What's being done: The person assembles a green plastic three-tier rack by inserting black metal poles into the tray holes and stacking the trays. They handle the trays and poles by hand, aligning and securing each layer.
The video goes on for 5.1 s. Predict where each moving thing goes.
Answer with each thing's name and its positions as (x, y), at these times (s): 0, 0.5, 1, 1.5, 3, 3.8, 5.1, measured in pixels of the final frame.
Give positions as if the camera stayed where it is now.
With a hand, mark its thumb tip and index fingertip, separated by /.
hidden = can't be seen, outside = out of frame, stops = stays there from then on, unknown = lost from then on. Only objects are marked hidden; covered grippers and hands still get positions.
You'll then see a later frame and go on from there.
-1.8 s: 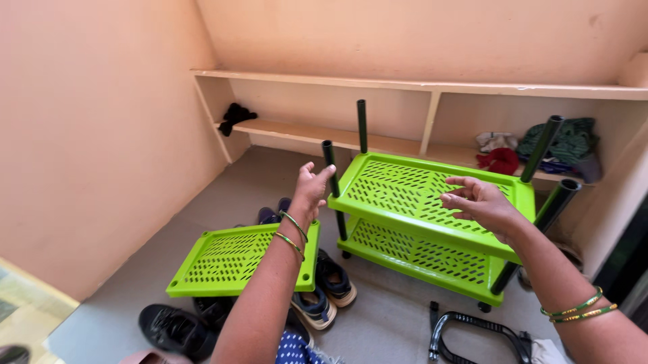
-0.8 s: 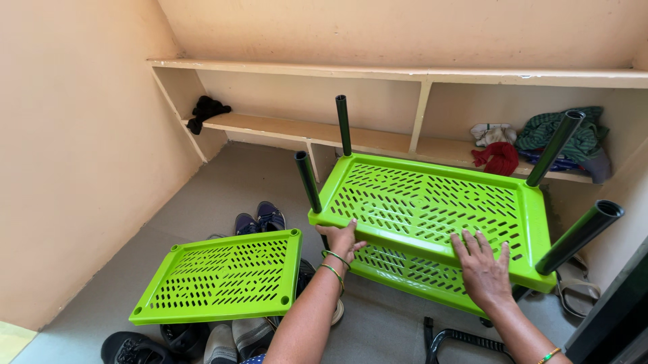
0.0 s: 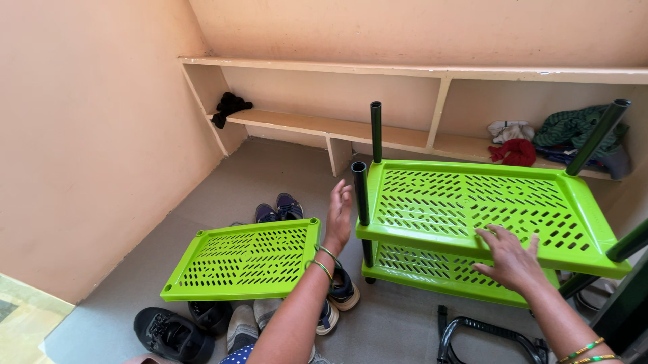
left hand: (350, 196)/(346, 185) (367, 195)/(369, 186) (371, 192)/(367, 182) (373, 197)/(368, 193) (385, 174)/(371, 188) (380, 178)/(369, 185) (383, 168)/(371, 182)
right hand: (473, 268)/(478, 229) (393, 256)/(394, 216) (391, 244)/(391, 214) (417, 236)/(400, 214) (396, 256)/(387, 211) (402, 255)/(386, 211) (404, 253)/(386, 211)

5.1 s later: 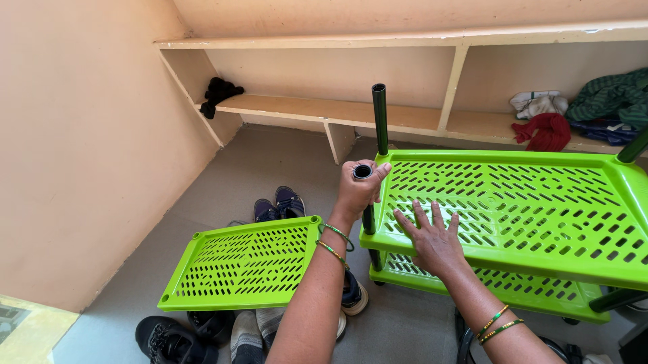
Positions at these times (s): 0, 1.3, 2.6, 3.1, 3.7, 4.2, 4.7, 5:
black metal pole: (366, 200) (368, 200) (362, 199) (362, 200) (360, 199) (361, 200) (346, 169) (353, 180)
left hand: (388, 166)/(374, 183) (389, 165)/(379, 184) (373, 153)/(368, 180) (385, 179)/(370, 188) (363, 153)/(363, 182) (379, 168)/(370, 182) (359, 142)/(342, 150) (332, 145)/(344, 144)

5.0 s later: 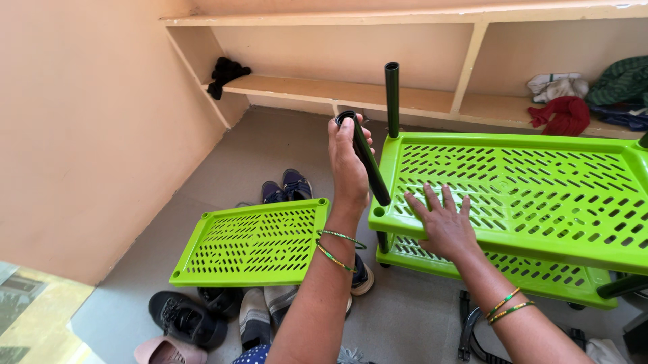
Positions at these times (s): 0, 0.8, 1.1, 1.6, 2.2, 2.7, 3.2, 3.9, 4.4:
black metal pole: (367, 160) (413, 264) (470, 303) (491, 322) (490, 321) (519, 337) stops
left hand: (347, 123)/(359, 122) (367, 211)/(387, 218) (427, 257)/(431, 262) (464, 313)/(461, 308) (468, 317)/(464, 309) (503, 314)/(496, 305) (579, 310)/(571, 299) (498, 300)/(496, 291) (477, 307)/(468, 291)
right hand: (422, 246)/(407, 194) (410, 290)/(403, 273) (476, 322)/(471, 311) (520, 343)/(519, 326) (520, 336)/(515, 318) outside/(615, 349) unknown

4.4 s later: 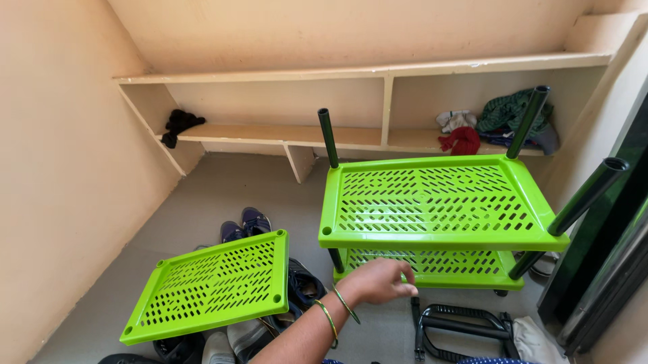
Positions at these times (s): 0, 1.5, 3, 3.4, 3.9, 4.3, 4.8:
black metal pole: (586, 198) (586, 198) (562, 203) stops
left hand: (413, 293)/(408, 283) (432, 218)/(424, 208) (523, 254)/(512, 197) stops
right hand: (552, 337)/(561, 326) (566, 142)/(579, 140) (563, 149)/(572, 170) (557, 165)/(571, 176) (554, 159)/(568, 172) (556, 173)/(574, 181) (552, 166)/(568, 177)

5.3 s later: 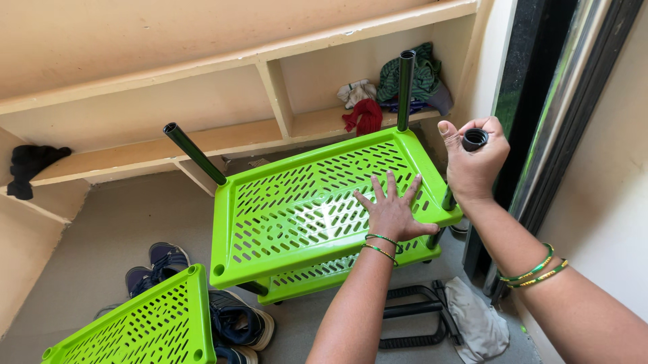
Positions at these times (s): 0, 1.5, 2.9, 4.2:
right hand: (446, 124)/(465, 139) (443, 132)/(457, 144) (447, 154)/(463, 157) (447, 140)/(461, 151)

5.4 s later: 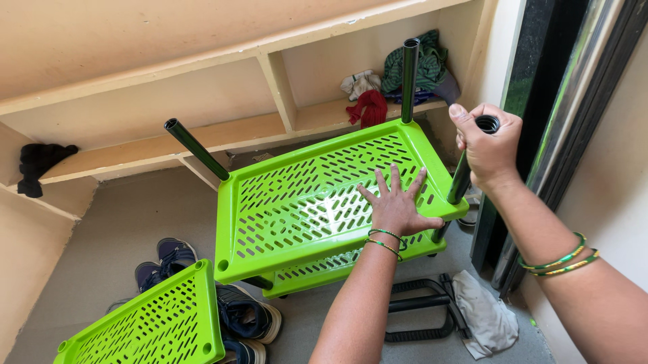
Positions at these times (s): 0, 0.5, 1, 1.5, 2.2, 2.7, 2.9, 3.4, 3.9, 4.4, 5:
black metal pole: (469, 163) (471, 156) (485, 161) (487, 160) (469, 250) (433, 300) (424, 309) (417, 313) (415, 309) (417, 308) (431, 334)
left hand: (443, 228)/(423, 169) (444, 227)/(423, 168) (445, 227)/(424, 168) (439, 229)/(422, 177) (411, 286)/(418, 264) (402, 316)/(397, 299) (394, 320)/(392, 304) (381, 319)/(384, 307) (378, 316)/(382, 308) (384, 316)/(387, 308) (425, 327)/(418, 318)
right hand: (453, 111)/(465, 131) (457, 104)/(479, 110) (467, 128)/(481, 135) (479, 110)/(489, 122) (503, 214)/(505, 222) (468, 292)/(469, 290) (465, 311)/(463, 304) (451, 326)/(449, 308) (446, 321)/(446, 304) (455, 302)/(455, 292) (561, 363)/(562, 358)

